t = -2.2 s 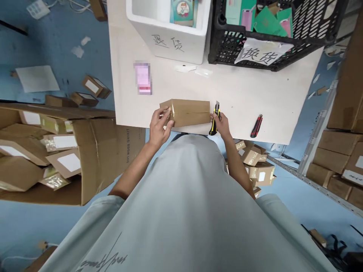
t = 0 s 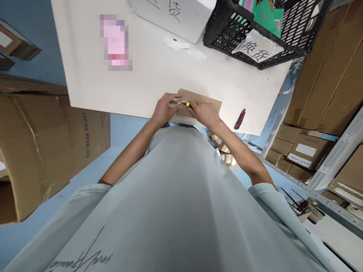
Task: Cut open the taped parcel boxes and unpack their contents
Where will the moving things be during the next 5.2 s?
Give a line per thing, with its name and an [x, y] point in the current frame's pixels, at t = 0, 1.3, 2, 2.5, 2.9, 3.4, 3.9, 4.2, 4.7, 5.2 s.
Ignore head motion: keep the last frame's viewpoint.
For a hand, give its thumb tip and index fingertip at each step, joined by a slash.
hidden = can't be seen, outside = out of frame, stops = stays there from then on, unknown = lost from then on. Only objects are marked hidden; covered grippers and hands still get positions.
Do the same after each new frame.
small cardboard parcel box: [199, 106] [190, 105] [198, 109] [199, 113] [200, 113] [200, 113] [200, 113] [200, 113] [200, 116] [206, 115]
yellow and black utility knife: [189, 105] [215, 119] [221, 117] [211, 121] [190, 120] [188, 120] [189, 124] [191, 131] [195, 137] [218, 127]
left hand: [181, 106]/[182, 96] [171, 103]/[165, 93] [183, 109]/[179, 105] [191, 103]/[186, 102] [190, 104]/[186, 102] [189, 104]/[187, 102] [189, 103]/[187, 102] [188, 103]/[186, 102] [190, 102]/[189, 102] [208, 120]/[209, 114]
right hand: [189, 108]/[191, 105] [216, 111]/[212, 115] [220, 116]/[217, 113] [209, 122]/[209, 116] [186, 121]/[190, 111] [184, 121]/[190, 113] [186, 125]/[192, 118] [188, 134]/[193, 126] [193, 141]/[195, 131] [215, 123]/[213, 121]

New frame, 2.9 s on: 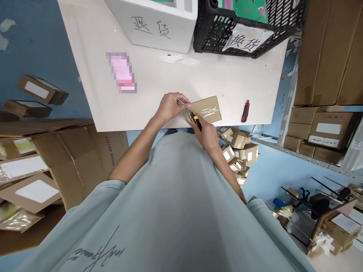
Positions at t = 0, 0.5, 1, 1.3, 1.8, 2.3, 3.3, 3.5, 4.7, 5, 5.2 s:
small cardboard parcel box: [204, 112] [204, 112] [204, 112] [204, 112] [205, 115] [210, 113] [206, 110] [207, 110] [190, 113] [199, 105] [199, 106]
yellow and black utility knife: [196, 120] [188, 123] [195, 126] [203, 131] [221, 131] [257, 112] [263, 101] [260, 107] [235, 113] [239, 111] [238, 104]
left hand: [193, 105]/[189, 105] [192, 105]/[190, 105] [192, 106]/[190, 105] [191, 105]/[189, 105] [193, 104]/[192, 105] [213, 116]/[213, 111] [213, 117]/[215, 109] [214, 117]/[215, 109] [178, 119]/[172, 113] [184, 109]/[181, 106] [184, 110]/[180, 106]
right hand: [192, 122]/[194, 112] [191, 122]/[195, 114] [193, 126]/[197, 118] [197, 134]/[200, 126] [202, 139]/[203, 130] [220, 119]/[219, 117] [223, 119]/[223, 115] [223, 124]/[225, 119] [212, 108]/[212, 115] [221, 105]/[219, 110] [224, 102]/[222, 103]

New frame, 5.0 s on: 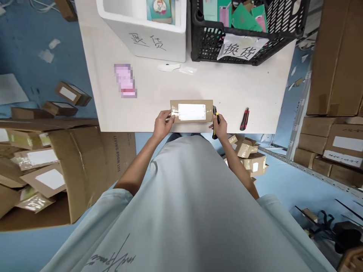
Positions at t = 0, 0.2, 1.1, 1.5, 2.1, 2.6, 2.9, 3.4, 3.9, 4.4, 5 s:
small cardboard parcel box: [192, 112] [192, 113] [192, 114] [192, 111] [191, 111] [192, 102] [193, 101] [192, 104] [192, 104] [193, 102] [188, 109]
yellow and black utility knife: [216, 122] [223, 112] [228, 111] stops
left hand: [175, 115]/[175, 112] [175, 116]/[173, 112] [173, 115]/[171, 114] [176, 115]/[173, 116] [180, 124]/[174, 107] [181, 119]/[175, 105] [178, 112]/[177, 101] [186, 107]/[175, 98] [173, 109]/[166, 99] [178, 106]/[168, 96] [170, 113]/[165, 108]
right hand: [214, 113]/[213, 117] [220, 110]/[219, 110] [211, 115]/[212, 118] [209, 114]/[210, 121] [211, 100]/[210, 102] [211, 86]/[214, 94] [206, 97]/[210, 97] [199, 109]/[207, 101] [214, 112]/[216, 111] [211, 111]/[212, 112] [206, 120]/[204, 120]

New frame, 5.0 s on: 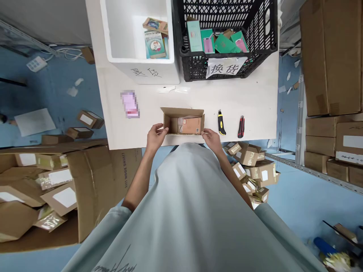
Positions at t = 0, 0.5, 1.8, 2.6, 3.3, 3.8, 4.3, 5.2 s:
small cardboard parcel box: [184, 123] [174, 126] [157, 130] [162, 122] [133, 128] hidden hidden [166, 85]
left hand: [167, 128]/[163, 124] [169, 133]/[166, 130] [169, 132]/[167, 129] [169, 131]/[170, 130] [166, 123]/[165, 123] [161, 120]/[162, 122] [154, 112]/[159, 114] [169, 112]/[170, 106]
right hand: [201, 131]/[200, 131] [202, 134]/[198, 134] [205, 132]/[202, 130] [203, 131]/[202, 128] [205, 122]/[205, 121] [208, 121]/[208, 121] [217, 114]/[216, 116] [202, 112]/[200, 109]

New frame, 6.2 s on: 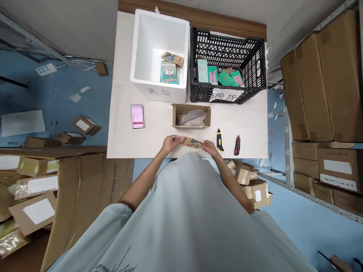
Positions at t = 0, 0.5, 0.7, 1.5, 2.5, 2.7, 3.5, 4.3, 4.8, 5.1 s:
orange illustrated booklet: [192, 143] [198, 129] [199, 124] [199, 116] [192, 110] [192, 112] [193, 117] [191, 120] [188, 129] [190, 128]
left hand: [183, 140]/[181, 140] [188, 122]/[185, 117] [189, 125]/[188, 123] [201, 137]/[200, 133] [185, 127]/[186, 126] [192, 132]/[195, 132] [177, 127]/[177, 119] [175, 129]/[176, 122] [175, 121]/[165, 138] [172, 123]/[171, 138]
right hand: [197, 144]/[201, 146] [207, 138]/[202, 140] [209, 135]/[204, 137] [196, 130]/[195, 128] [187, 124]/[189, 117] [191, 121]/[188, 120] [199, 119]/[198, 117] [204, 127]/[204, 123] [196, 129]/[199, 136] [197, 129]/[200, 136]

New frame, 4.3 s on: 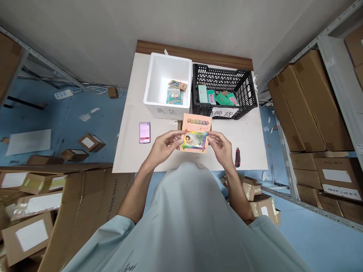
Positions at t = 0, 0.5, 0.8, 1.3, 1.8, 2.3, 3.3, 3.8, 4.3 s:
small cardboard parcel box: [180, 125] [180, 125] [180, 125] [180, 125] [180, 125] [180, 125] [190, 137] [192, 141] [192, 143]
orange illustrated booklet: [195, 134] [192, 141] [194, 141] [192, 142] [184, 144] [174, 92] stops
left hand: [184, 139]/[184, 135] [184, 133]/[175, 148] [182, 135]/[180, 148] [179, 144]/[175, 138] [172, 147]/[171, 139] [162, 124]/[155, 110] [178, 148]/[177, 148] [176, 148]/[176, 153] [179, 148]/[177, 149]
right hand: [208, 138]/[207, 134] [201, 139]/[204, 146] [202, 139]/[204, 146] [197, 144]/[200, 143] [183, 147]/[186, 141] [215, 119]/[218, 113] [204, 147]/[203, 148] stops

